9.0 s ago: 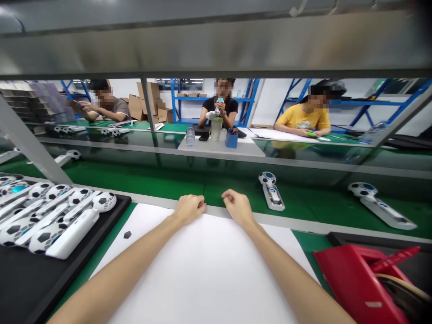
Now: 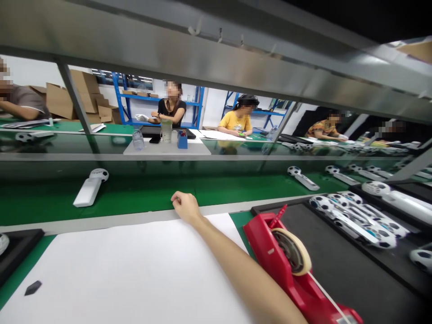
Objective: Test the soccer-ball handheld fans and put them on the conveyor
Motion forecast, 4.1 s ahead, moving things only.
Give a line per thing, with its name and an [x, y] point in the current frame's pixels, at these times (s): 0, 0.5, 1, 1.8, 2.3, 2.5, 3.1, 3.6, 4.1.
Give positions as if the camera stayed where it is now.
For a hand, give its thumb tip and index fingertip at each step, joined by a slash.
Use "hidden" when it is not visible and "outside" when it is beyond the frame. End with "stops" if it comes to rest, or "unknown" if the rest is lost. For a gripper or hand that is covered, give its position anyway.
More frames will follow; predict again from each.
soccer-ball handheld fan: [91, 187] [91, 187] [91, 187] [118, 190] [151, 194] [154, 178] [157, 231] [162, 229] [159, 224]
right hand: [170, 200]/[173, 201] [171, 200]/[173, 201] [170, 199]/[173, 201] [172, 195]/[175, 200] [165, 164]/[175, 139] [166, 173]/[175, 138] [169, 170]/[174, 135] stops

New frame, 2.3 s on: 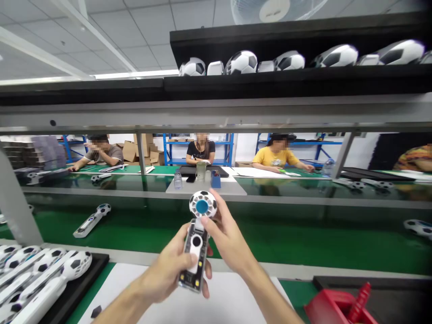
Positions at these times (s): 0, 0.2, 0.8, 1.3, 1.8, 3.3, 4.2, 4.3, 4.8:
soccer-ball handheld fan: [198, 239] [202, 228] [209, 267] [212, 267] [210, 264] [129, 233] [219, 228] [221, 228] hidden
soccer-ball handheld fan: [92, 221] [92, 221] [92, 221] [92, 221] [92, 221] hidden [153, 225] [155, 223] [180, 205]
left hand: [200, 252]/[203, 227] [204, 257]/[197, 221] [222, 301]/[217, 243] [225, 297]/[218, 245] [222, 292]/[215, 241] [167, 226]/[163, 217] [150, 234]/[147, 233] [154, 229]/[152, 231] [176, 216]/[179, 218]
right hand: [205, 213]/[211, 190] [206, 222]/[212, 192] [210, 221]/[213, 193] [209, 220]/[213, 194] [210, 220]/[213, 193] [155, 302]/[160, 232] [221, 238]/[222, 228] [222, 240]/[222, 230] [199, 217]/[201, 207]

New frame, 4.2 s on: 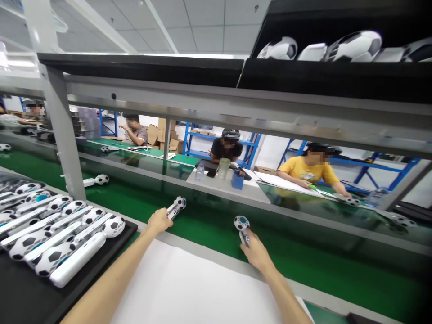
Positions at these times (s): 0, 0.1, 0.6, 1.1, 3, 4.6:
soccer-ball handheld fan: [243, 230] [245, 231] hidden hidden outside outside
soccer-ball handheld fan: [175, 209] [178, 208] [223, 200] [263, 239] hidden [263, 232]
soccer-ball handheld fan: [95, 182] [95, 182] [95, 182] [95, 182] [95, 182] [142, 194]
left hand: [173, 217]/[169, 215] [178, 214]/[175, 215] [218, 210]/[218, 212] [257, 258]/[251, 239] [177, 207]/[178, 207] [147, 192]/[145, 190]
right hand: [242, 241]/[243, 230] [243, 243]/[244, 232] [241, 217]/[237, 206] [258, 222]/[242, 221] unknown

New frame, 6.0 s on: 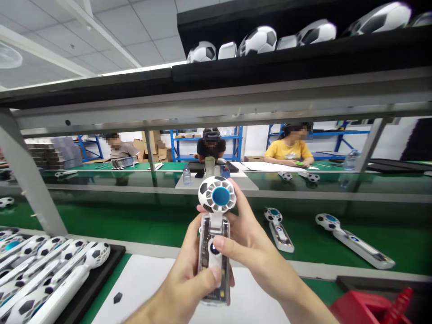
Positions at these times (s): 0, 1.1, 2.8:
soccer-ball handheld fan: [215, 238] [200, 240] [173, 242]
left hand: [223, 263]/[210, 215] [223, 265]/[211, 216] [184, 227]/[186, 233]
right hand: [217, 234]/[228, 181] [220, 214]/[225, 179] [195, 265]/[186, 217]

